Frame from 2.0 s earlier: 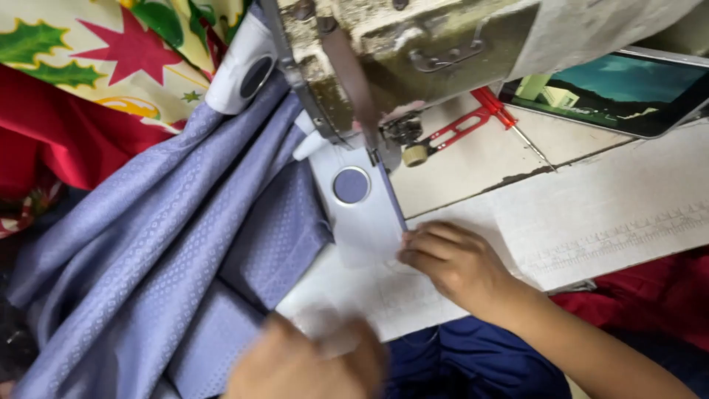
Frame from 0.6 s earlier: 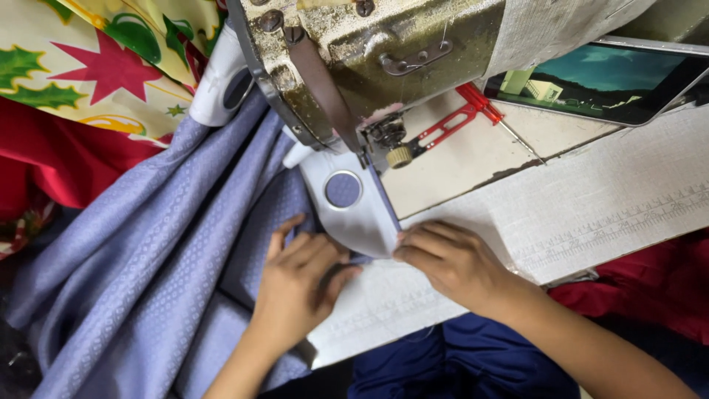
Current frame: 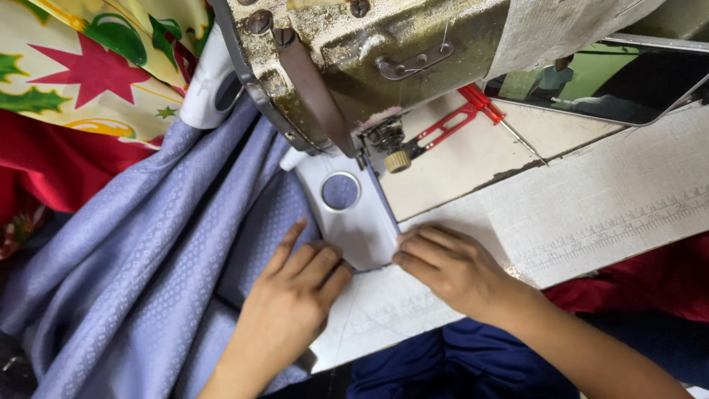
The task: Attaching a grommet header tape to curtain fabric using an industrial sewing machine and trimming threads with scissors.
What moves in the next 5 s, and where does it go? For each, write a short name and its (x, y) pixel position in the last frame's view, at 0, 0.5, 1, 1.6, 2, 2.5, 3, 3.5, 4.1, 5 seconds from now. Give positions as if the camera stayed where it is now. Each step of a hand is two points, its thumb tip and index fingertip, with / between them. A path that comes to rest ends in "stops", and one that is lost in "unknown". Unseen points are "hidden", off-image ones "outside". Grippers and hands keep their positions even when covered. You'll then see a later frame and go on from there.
lavender curtain with white grommet header tape: (199, 238) (191, 243) (188, 250) (177, 252) (177, 252) (175, 244) (166, 233) (156, 225) (145, 213) (146, 234)
red thread snips: (441, 127) (441, 127) (441, 127) (441, 127) (441, 127) (441, 127) (441, 127) hidden hidden (418, 146)
left hand: (342, 274)/(346, 272) (322, 266)/(328, 248) (353, 280)/(374, 231) (354, 265)/(364, 254) (374, 279)/(371, 272) (366, 272)/(378, 260) (354, 250)/(371, 236) (348, 234)/(364, 206) (329, 187)/(346, 181) (321, 138)/(332, 131)
right hand: (399, 253)/(395, 257) (398, 254)/(394, 258) (397, 257)/(393, 259) (413, 272)/(389, 267) (402, 276)/(388, 268) (400, 279)/(385, 265) (394, 258)/(381, 248) (385, 226)/(379, 227) (390, 204)/(387, 199) (430, 148)/(425, 148)

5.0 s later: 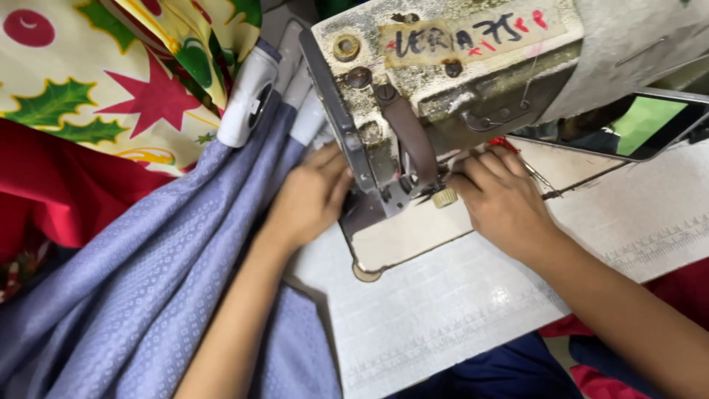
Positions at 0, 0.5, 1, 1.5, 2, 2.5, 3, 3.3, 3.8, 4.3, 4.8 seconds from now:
lavender curtain with white grommet header tape: (177, 272) (174, 269) (192, 267) (189, 282) (177, 299) (168, 308) (167, 310) (198, 322) (240, 306) (256, 316) (230, 332)
red thread snips: (445, 181) (438, 209) (441, 247) (429, 277) (431, 244) (376, 223) (472, 198) (482, 337) (575, 382) (656, 352) (533, 356)
left hand: (352, 173)/(361, 166) (340, 169)/(348, 146) (339, 201)/(347, 161) (330, 216)/(328, 212) (342, 228)/(341, 225) (348, 233)/(345, 229) (363, 255)/(365, 251) (427, 301)/(422, 298) (462, 341)/(497, 322) outside (447, 359)/(448, 365)
right hand: (458, 183)/(452, 182) (451, 204)/(452, 206) (424, 253)/(426, 227) (422, 256)/(420, 251) (411, 253)/(426, 222) (372, 226)/(398, 221) (462, 209)/(482, 185) (433, 380)/(471, 327) (514, 363)/(506, 380) (576, 324)/(563, 342) (515, 362)/(514, 335)

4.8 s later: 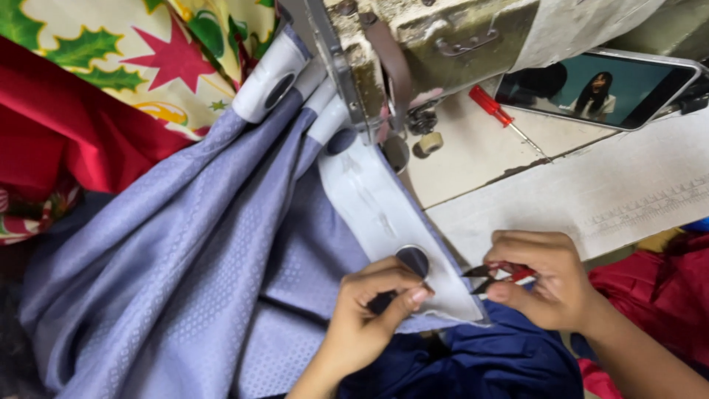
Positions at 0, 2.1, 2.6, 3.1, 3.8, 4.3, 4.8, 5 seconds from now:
lavender curtain with white grommet header tape: (233, 255) (273, 260) (278, 259) (333, 284) (428, 316) (420, 297) (346, 284) (368, 288)
red thread snips: (501, 277) (508, 135) stops
right hand: (488, 292)/(493, 279) (609, 391)/(577, 370) outside/(528, 318) (696, 385)/(673, 348) (428, 270)/(413, 219) (418, 295)/(401, 231) (418, 240)/(428, 190) (426, 237)/(438, 188)

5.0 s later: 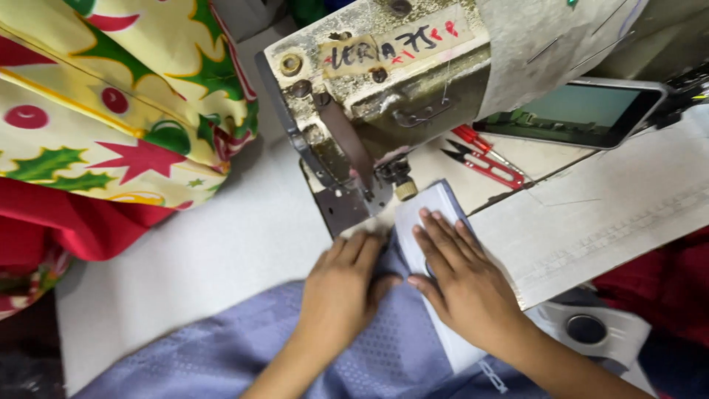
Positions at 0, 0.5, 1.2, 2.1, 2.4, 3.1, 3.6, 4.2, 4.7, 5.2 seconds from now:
lavender curtain with white grommet header tape: (354, 338) (371, 332) (362, 349) (361, 339) (366, 330) (368, 327) (354, 322) (342, 304) (342, 298) (334, 299)
left hand: (395, 278)/(381, 238) (395, 258)/(406, 239) (389, 255)/(389, 232) (368, 250)/(374, 223) (376, 249)/(380, 224) (381, 256)/(378, 233) (378, 226)/(366, 232) (360, 212)/(355, 221) (362, 209)/(352, 195) (360, 204)/(353, 198)
right hand: (409, 279)/(415, 230) (408, 302)/(419, 231) (402, 314)/(397, 255) (399, 273)/(379, 234) (396, 275)/(381, 231) (394, 271)/(386, 224) (393, 264)/(378, 220) (395, 263)/(385, 218) (390, 252)/(396, 237) (388, 251)/(399, 231)

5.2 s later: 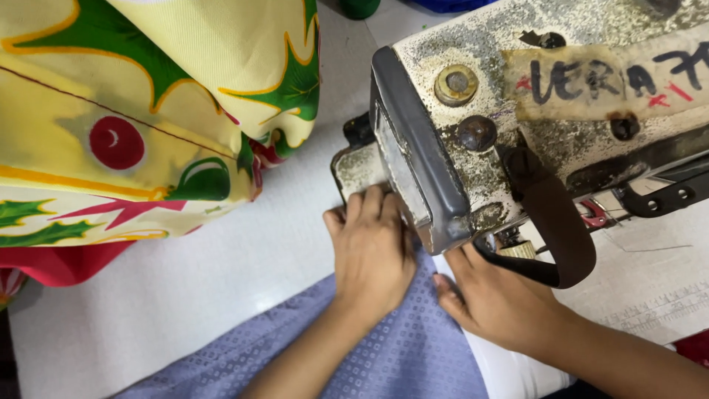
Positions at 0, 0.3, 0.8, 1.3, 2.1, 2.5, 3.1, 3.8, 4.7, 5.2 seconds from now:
lavender curtain with white grommet header tape: (371, 344) (368, 348) (369, 345) (347, 351) (309, 367) (320, 355) (325, 342) (328, 313) (324, 362) (298, 341)
left hand: (410, 229)/(399, 219) (408, 231)/(398, 220) (410, 232)/(397, 217) (440, 340)/(433, 282) (423, 319)/(434, 325) (450, 324)/(440, 321) (450, 306)/(445, 305) (433, 278)/(422, 280) unknown
right hand: (436, 286)/(445, 258) (435, 288)/(445, 262) (430, 291)/(443, 253) (463, 291)/(468, 240) (440, 336)/(421, 263) (440, 342)/(431, 266) (441, 325)/(434, 255) (426, 309)/(441, 251) outside/(514, 367) outside/(478, 364)

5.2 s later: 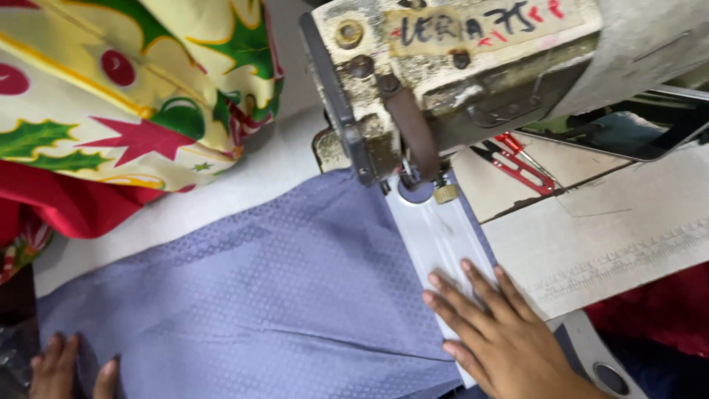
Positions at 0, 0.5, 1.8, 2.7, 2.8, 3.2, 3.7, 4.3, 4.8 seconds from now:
lavender curtain with white grommet header tape: (282, 294) (284, 291) (266, 267) (267, 277) (273, 270) (273, 270) (271, 271) (261, 278) (258, 277)
left hand: (112, 361)/(71, 337) (142, 391)/(88, 356) (129, 339)/(75, 294) (96, 318)/(44, 313) (125, 361)/(80, 343) (158, 392)/(103, 342) (141, 363)/(94, 310) (144, 357)/(93, 327) (403, 349)/(416, 269)
right hand: (444, 345)/(425, 291) (443, 372)/(447, 330) (419, 300)/(415, 272) (423, 315)/(410, 265) (446, 350)/(429, 301) (455, 380)/(453, 339) (388, 272)/(401, 191) (422, 361)/(411, 278) (463, 392)/(457, 345)

